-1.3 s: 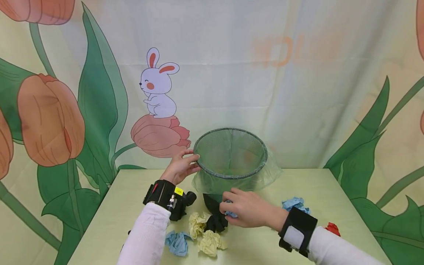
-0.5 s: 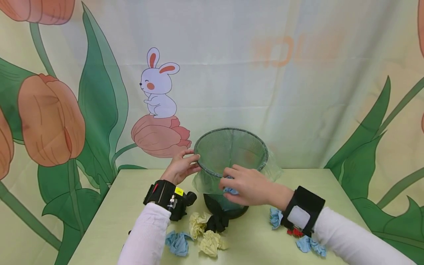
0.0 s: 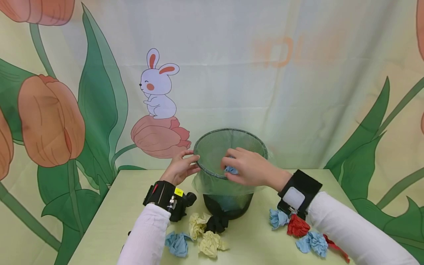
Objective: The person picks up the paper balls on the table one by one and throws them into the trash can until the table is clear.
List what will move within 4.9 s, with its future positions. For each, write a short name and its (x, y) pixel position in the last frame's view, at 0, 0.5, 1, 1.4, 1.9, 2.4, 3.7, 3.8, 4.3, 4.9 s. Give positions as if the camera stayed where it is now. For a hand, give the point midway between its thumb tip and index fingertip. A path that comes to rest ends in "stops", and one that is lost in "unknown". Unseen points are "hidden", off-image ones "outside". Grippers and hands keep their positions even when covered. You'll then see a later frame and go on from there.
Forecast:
blue paper ball: (232, 169) (234, 156) (236, 144) (241, 139) (240, 144) (240, 147) (229, 173) stops
right hand: (219, 167) (221, 155) (224, 145) (228, 140) (227, 144) (227, 148) (249, 147) (253, 147) (269, 159) (266, 179)

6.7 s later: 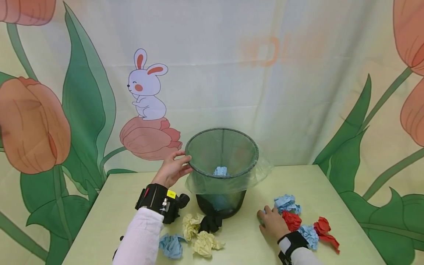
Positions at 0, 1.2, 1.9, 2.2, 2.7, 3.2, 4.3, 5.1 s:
blue paper ball: (268, 215) (266, 210) (274, 187) (276, 178) (275, 163) (273, 154) (257, 141) (241, 146)
right hand: (249, 210) (253, 200) (260, 181) (263, 173) (262, 162) (260, 153) (244, 142) (228, 146)

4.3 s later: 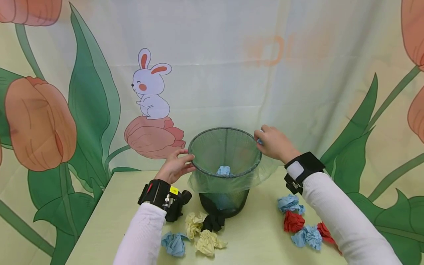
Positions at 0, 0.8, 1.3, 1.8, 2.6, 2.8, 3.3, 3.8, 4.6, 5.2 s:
blue paper ball: (260, 141) (244, 146) (242, 150) (240, 159) (236, 173) stops
right hand: (247, 141) (231, 145) (226, 149) (225, 149) (238, 147) (245, 147) (261, 152) (272, 167) (283, 197) (286, 218)

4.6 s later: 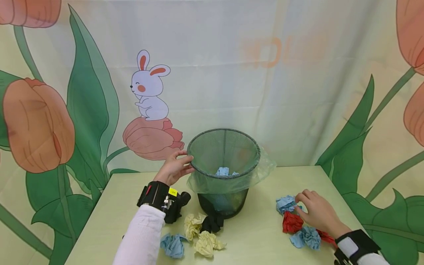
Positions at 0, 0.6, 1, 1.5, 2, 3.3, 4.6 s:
blue paper ball: (305, 238) (305, 238) (299, 238) (296, 238) (293, 239) (289, 200) (283, 161)
right hand: (281, 198) (285, 218) (280, 227) (277, 230) (276, 230) (276, 194) (269, 158)

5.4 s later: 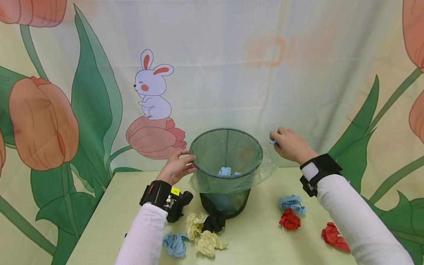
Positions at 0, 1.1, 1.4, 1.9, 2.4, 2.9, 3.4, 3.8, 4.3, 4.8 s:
blue paper ball: (274, 142) (246, 139) (242, 141) (239, 145) hidden hidden hidden hidden hidden hidden
right hand: (262, 142) (237, 139) (233, 142) (230, 144) (229, 144) (239, 143) (256, 147) (262, 155) (277, 167) (290, 185)

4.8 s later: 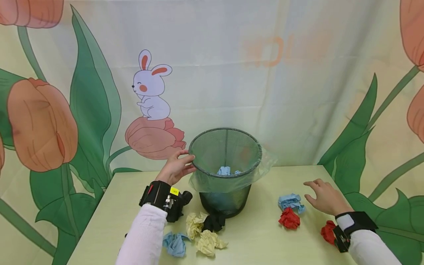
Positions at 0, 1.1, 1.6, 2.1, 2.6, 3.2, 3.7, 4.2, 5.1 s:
red paper ball: (329, 233) (328, 233) (328, 237) (325, 235) (322, 233) (318, 214) (308, 196) (299, 182) (288, 154)
right hand: (289, 184) (303, 217) (304, 222) (305, 224) (303, 222) (298, 204) (290, 189) (284, 177) (275, 153)

